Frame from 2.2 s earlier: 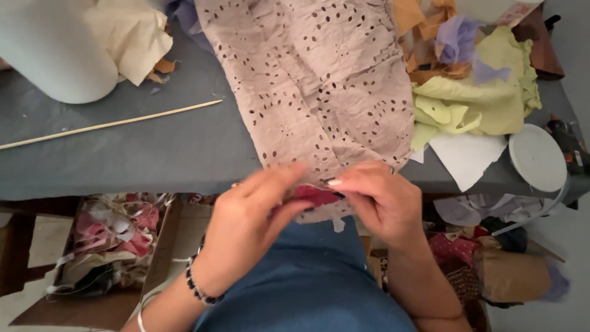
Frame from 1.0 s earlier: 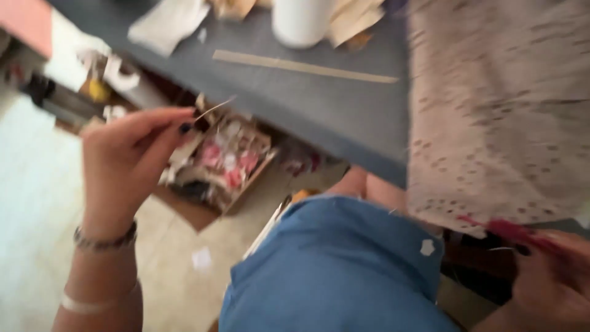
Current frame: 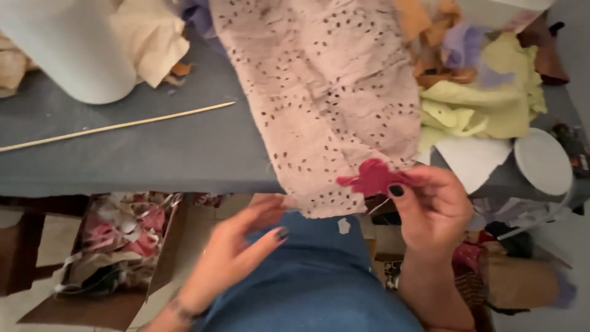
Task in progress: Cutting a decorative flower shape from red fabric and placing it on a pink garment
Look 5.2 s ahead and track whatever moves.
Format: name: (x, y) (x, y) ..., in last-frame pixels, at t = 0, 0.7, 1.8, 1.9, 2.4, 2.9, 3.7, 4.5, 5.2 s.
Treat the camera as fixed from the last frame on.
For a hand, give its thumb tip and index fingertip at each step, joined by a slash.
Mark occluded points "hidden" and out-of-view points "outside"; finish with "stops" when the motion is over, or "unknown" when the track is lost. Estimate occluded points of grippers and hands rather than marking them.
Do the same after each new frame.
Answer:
red fabric flower: (372, 179) (327, 184) (322, 195) (323, 194) (367, 192) (379, 125) (376, 129) (376, 131) (382, 139)
pink eyelet garment: (323, 97) (332, 105) (332, 109) (332, 106) (332, 98) (331, 84) (337, 86) (331, 91) (321, 102)
left hand: (278, 238)/(279, 207) (308, 210)/(312, 191) (310, 208)/(312, 199) (306, 211)/(308, 204) (292, 203)/(300, 201) (309, 165)/(277, 175) (306, 194)/(312, 175) (303, 230)/(300, 222) (308, 223)/(295, 193)
right hand: (395, 185)/(407, 174) (343, 189)/(345, 161) (361, 208)/(368, 200) (353, 213)/(364, 198) (365, 193)/(369, 185) (386, 137)/(383, 137) (384, 138)/(384, 138) (384, 139)/(384, 138) (392, 145)/(395, 134)

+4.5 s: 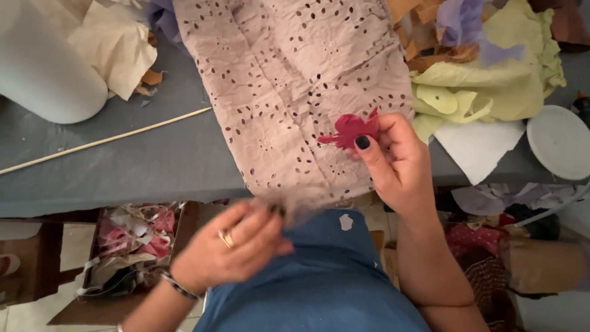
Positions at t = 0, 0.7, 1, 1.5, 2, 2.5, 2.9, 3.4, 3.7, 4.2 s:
red fabric flower: (353, 131) (358, 141) (294, 207) (298, 207) (296, 208) (298, 210) (301, 212) (296, 212) stops
pink eyelet garment: (300, 92) (295, 103) (296, 104) (298, 108) (297, 110) (299, 112) (297, 111) (298, 110) (297, 108) (296, 100)
left hand: (286, 238)/(281, 231) (291, 230)/(278, 199) (295, 239)/(285, 197) (288, 235)/(285, 198) (281, 222)/(285, 200) (286, 233)/(283, 198) (281, 232)/(280, 197) (279, 231)/(281, 197) (289, 218)/(287, 210) (287, 217)/(288, 215)
right hand: (361, 140)/(364, 137) (368, 147)/(371, 135) (314, 208)/(306, 185) (312, 211)/(312, 180) (335, 205)/(336, 201) (324, 216)/(327, 202) (320, 221)/(326, 218) (314, 217)/(318, 214) (311, 219)/(318, 202) (318, 204)/(310, 197)

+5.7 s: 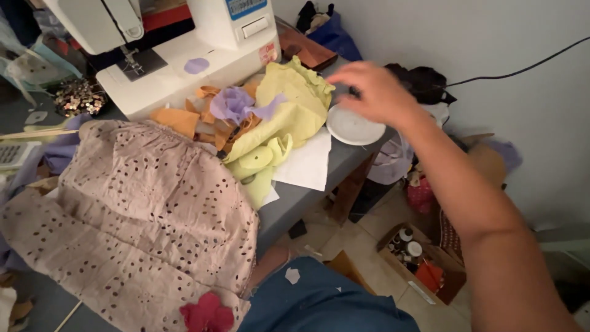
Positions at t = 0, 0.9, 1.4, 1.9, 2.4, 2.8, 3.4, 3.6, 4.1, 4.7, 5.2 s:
red fabric flower: hidden hidden (214, 321) (217, 316) (208, 327) (207, 322) outside outside outside outside (206, 330)
pink eyelet garment: hidden hidden (145, 227) (153, 230) (150, 249) (150, 248) (136, 270) (134, 272) (133, 272) (131, 273) (121, 264)
metal scissors: hidden hidden hidden hidden (264, 149) (354, 95) (312, 326) (310, 326) (293, 331) (297, 325) (294, 321)
lime green fabric: (281, 115) (260, 122) (275, 104) (267, 118) stops
right hand: (338, 103)/(328, 84) (285, 83)/(271, 87) (244, 171)/(250, 170) (244, 182)/(223, 168) (286, 152)/(274, 142) (392, 130)/(382, 96) outside/(328, 315) outside/(328, 317) outside/(308, 324) outside/(315, 320) outside/(314, 325)

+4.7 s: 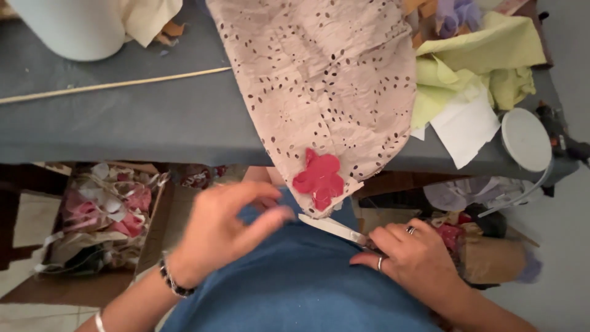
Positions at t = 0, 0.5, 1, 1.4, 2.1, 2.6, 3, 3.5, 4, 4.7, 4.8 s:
red fabric flower: (320, 177) (336, 183) (330, 173) (327, 186) (316, 175) (317, 172) (316, 167) (321, 167) stops
pink eyelet garment: (321, 83) (321, 68) (312, 65) (313, 68) (318, 91) (317, 87) (316, 83) (316, 82) (317, 77) (315, 65) (315, 65)
metal scissors: (360, 240) (362, 236) (357, 239) (356, 240) (344, 246) (327, 230) (327, 228) (320, 220) (314, 215) (302, 198) (298, 197)
left hand: (288, 214)/(282, 202) (335, 179)/(327, 179) (330, 174)/(314, 179) (316, 177)/(322, 173) (335, 206)/(305, 218) (324, 190)/(313, 203) (319, 188)/(308, 203) (321, 191)/(316, 200) (323, 191)/(311, 204) (324, 193)/(313, 201) (325, 191)/(316, 198)
right hand: (350, 263)/(381, 249) (354, 286)/(378, 252) (344, 284)/(375, 259) (344, 283)/(372, 256) (332, 305)/(371, 275) (305, 281)/(342, 257) (308, 274)/(345, 257) (295, 267)/(333, 242) (293, 265)/(331, 242) (280, 257)/(321, 229) (276, 254)/(318, 228)

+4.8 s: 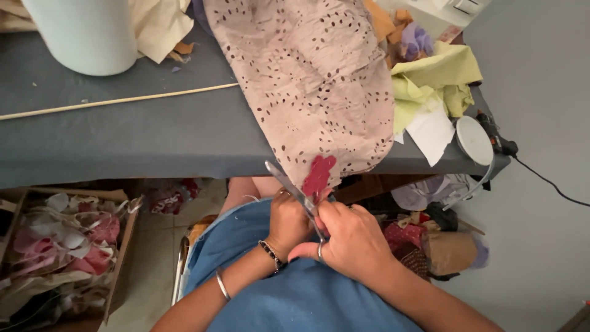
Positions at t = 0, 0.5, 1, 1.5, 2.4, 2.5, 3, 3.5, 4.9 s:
red fabric flower: (318, 176) (317, 178) (316, 176) (307, 187) (290, 210) (288, 211) (285, 208) (282, 204) (280, 206)
pink eyelet garment: (309, 83) (309, 85) (305, 84) (303, 95) (306, 103) (304, 100) (295, 99) (280, 92) (273, 87)
metal scissors: (305, 202) (301, 199) (296, 189) (401, 213) (390, 184) (392, 180) (364, 175) (345, 173) (322, 177)
left hand: (327, 196)/(317, 203) (321, 200)/(313, 206) (316, 210)/(307, 216) (325, 222)/(312, 198) (286, 202)/(284, 188) (283, 202)/(283, 190) (279, 203)/(285, 188) (273, 201)/(283, 193) (272, 203)/(279, 202)
right hand: (290, 259)/(327, 230) (285, 256)/(325, 228) (283, 238)/(322, 217) (427, 260)/(391, 241) (419, 224)/(410, 197) (421, 211)/(413, 189) (401, 201)/(391, 163) (386, 196)/(374, 157) (366, 200)/(351, 165)

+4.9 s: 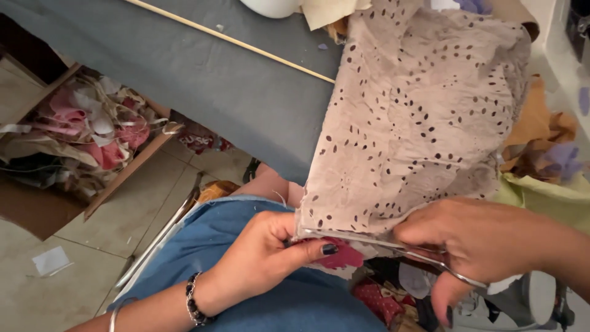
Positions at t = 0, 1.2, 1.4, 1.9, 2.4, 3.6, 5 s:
pink eyelet garment: (415, 124) (409, 122) (411, 122) (411, 123) (409, 122) (412, 122) (416, 157)
metal scissors: (392, 245) (384, 239) (415, 247) (432, 252) (432, 248) (372, 242) (390, 257)
right hand: (439, 316)/(431, 253) (433, 308)/(432, 243) (473, 309)/(460, 244) (488, 304)/(475, 246) (493, 307)/(482, 248) (412, 319)/(420, 245) (352, 266)/(382, 253)

